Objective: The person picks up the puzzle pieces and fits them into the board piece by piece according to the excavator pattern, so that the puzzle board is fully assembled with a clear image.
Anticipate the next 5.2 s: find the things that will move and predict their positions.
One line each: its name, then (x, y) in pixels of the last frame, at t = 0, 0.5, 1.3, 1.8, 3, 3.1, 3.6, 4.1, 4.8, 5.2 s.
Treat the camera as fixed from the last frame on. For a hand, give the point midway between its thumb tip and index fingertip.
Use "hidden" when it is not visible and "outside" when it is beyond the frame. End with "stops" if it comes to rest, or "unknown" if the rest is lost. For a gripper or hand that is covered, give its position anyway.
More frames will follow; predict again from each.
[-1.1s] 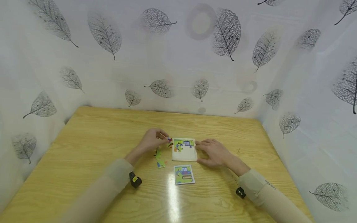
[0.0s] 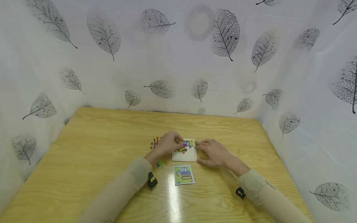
purple, red and green edge puzzle piece: (154, 145) (154, 145) (154, 145) (154, 145) (154, 145) (154, 145) (154, 145) (155, 145) (146, 146) (145, 147)
left hand: (183, 145) (184, 146) (184, 149) (184, 149) (163, 141) (160, 141) (150, 143) (152, 145) (143, 146) (143, 146)

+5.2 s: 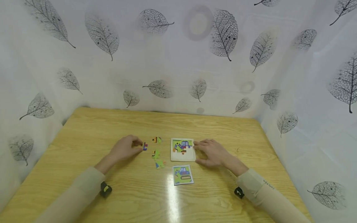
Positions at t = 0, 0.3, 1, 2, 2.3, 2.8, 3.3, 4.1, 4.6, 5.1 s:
purple, red and green edge puzzle piece: (144, 147) (144, 147) (144, 148) (145, 150) (146, 151) (145, 151) (158, 141) (183, 148) (189, 149) (189, 148)
left hand: (141, 147) (140, 149) (141, 149) (143, 150) (143, 151) (143, 151) (154, 143) (179, 146) (186, 148) (188, 148)

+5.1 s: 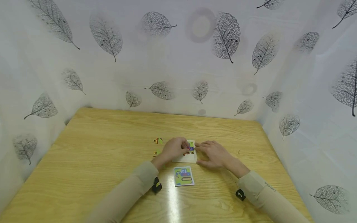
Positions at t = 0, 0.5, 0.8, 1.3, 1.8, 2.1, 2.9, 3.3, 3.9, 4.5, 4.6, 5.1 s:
left hand: (189, 150) (189, 150) (189, 151) (189, 151) (187, 150) (178, 147) (157, 148) (157, 160) (160, 166) (160, 170) stops

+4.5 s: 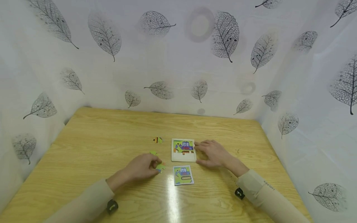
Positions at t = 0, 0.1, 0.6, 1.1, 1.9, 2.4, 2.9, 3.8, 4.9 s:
green puzzle piece with blue corner: (160, 168) (160, 168) (160, 168) (165, 163) (177, 153) (177, 153) (177, 155) stops
left hand: (159, 169) (159, 169) (159, 169) (162, 162) (174, 153) (174, 154) (174, 156) (176, 156) (152, 148)

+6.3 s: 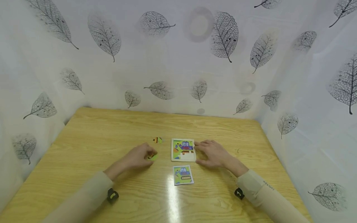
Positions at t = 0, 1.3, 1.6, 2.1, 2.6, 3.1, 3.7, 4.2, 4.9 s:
green edge puzzle piece with dark red marks: (153, 157) (150, 158) (150, 157) (151, 158) (158, 153) (174, 154) (183, 154) stops
left hand: (154, 159) (148, 161) (147, 159) (148, 158) (153, 154) (169, 154) (179, 154) (180, 155) (181, 156)

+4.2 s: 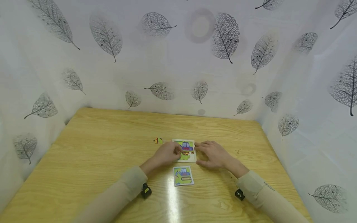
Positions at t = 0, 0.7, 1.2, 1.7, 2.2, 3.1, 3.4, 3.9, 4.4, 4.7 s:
left hand: (181, 156) (181, 157) (182, 157) (167, 145) (156, 141) (160, 143) (158, 145) stops

